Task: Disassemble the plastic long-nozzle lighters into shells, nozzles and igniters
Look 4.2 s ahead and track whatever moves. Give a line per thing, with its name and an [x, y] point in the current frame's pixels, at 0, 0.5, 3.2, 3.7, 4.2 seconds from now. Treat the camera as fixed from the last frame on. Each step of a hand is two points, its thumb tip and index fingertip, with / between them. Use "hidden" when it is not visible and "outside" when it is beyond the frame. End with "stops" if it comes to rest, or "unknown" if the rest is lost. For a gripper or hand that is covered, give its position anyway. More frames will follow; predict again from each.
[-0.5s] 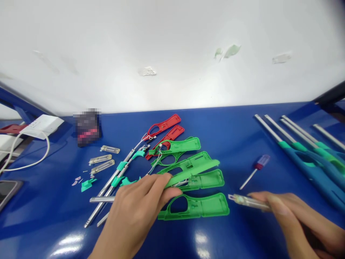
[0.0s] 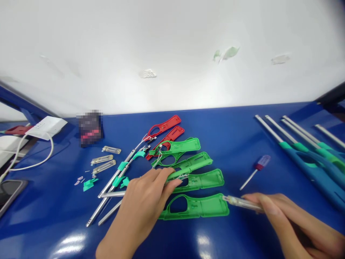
green lighter shell half: [184, 168] [184, 167] [189, 174] stops
clear plastic fuel tank: hidden hidden [220, 244] [185, 216] [155, 192]
left hand: [178, 181]/[174, 174] [171, 176]/[174, 176] [200, 222]/[187, 250] [100, 192]/[101, 212] [72, 188]/[77, 198]

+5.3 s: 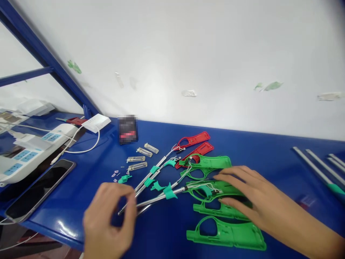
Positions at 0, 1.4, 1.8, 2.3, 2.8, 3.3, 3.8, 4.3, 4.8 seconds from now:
green lighter shell half: [218, 189] [236, 195] [237, 197] [237, 197] [239, 197] [239, 197] [236, 195] [239, 194] [245, 202]
metal nozzle with teal collar and wired igniter: [161, 197] [165, 202] [168, 202] [172, 203] [175, 203] [179, 202] [181, 202] [179, 200] [177, 199]
teal plastic trigger: [206, 190] [220, 194] [221, 197] [218, 195] [220, 194] [219, 192] [217, 189] [218, 187] [218, 197]
left hand: [133, 193]/[136, 196] [205, 196]/[203, 186] [199, 195]/[206, 201] [201, 200]/[212, 206] [201, 203]/[215, 210] [197, 200]/[215, 209] [201, 200]/[217, 211] [198, 196]/[213, 200] [204, 194]/[213, 190]
right hand: [221, 198]/[214, 180] [240, 203]/[233, 187] [241, 203]/[232, 188] [241, 200]/[234, 185] [242, 200]/[236, 185] [240, 200]/[236, 185] [240, 198]/[233, 183] [242, 197]/[238, 184] [243, 209]/[237, 193]

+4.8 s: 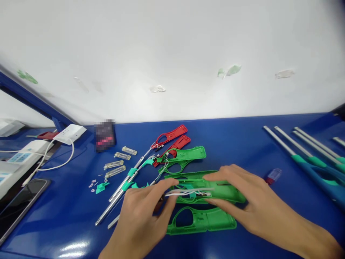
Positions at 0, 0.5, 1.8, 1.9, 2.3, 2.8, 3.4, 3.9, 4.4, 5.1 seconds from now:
green lighter shell half: [212, 189] [211, 194] [208, 171] [202, 172] stops
metal nozzle with teal collar and wired igniter: [148, 200] [147, 210] [128, 211] [128, 211] [140, 217] [145, 208] [139, 206] [140, 205] [139, 208] [138, 208]
teal plastic trigger: [189, 190] [189, 195] [172, 186] [173, 186] [184, 197] [182, 182] stops
left hand: [171, 190]/[179, 185] [170, 189]/[183, 189] [157, 186]/[158, 185] [157, 186]/[158, 185] [166, 196]/[170, 193] [167, 189]/[172, 179] [187, 194]/[190, 191] [188, 189]/[195, 193] [198, 196]/[206, 191] [195, 199]/[205, 202]
right hand: [210, 196]/[205, 182] [209, 200]/[204, 184] [211, 176]/[208, 163] [211, 177]/[208, 164] [207, 208]/[196, 197] [207, 210]/[201, 194] [201, 194]/[199, 193] [206, 192]/[199, 192] [205, 199]/[199, 194] [204, 198]/[204, 203]

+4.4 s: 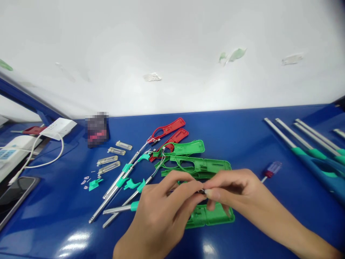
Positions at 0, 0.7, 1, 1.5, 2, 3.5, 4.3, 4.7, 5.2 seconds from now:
metal nozzle with teal collar and wired igniter: [132, 207] [131, 208] [132, 209] [132, 208] [128, 211] [141, 200] [138, 201] [141, 202] [142, 204]
left hand: [196, 192]/[204, 188] [193, 196]/[204, 199] [189, 196]/[205, 196] [198, 194]/[204, 189] [189, 188]/[203, 187] [154, 202]/[164, 186] [153, 196]/[162, 190] [155, 197]/[164, 191] [155, 201]/[167, 196]
right hand: [204, 195]/[197, 190] [203, 195]/[202, 199] [203, 196]/[201, 200] [204, 196]/[204, 191] [200, 189]/[193, 178] [213, 169]/[210, 174] [212, 181]/[206, 174] [211, 183]/[208, 180] [212, 173]/[210, 181]

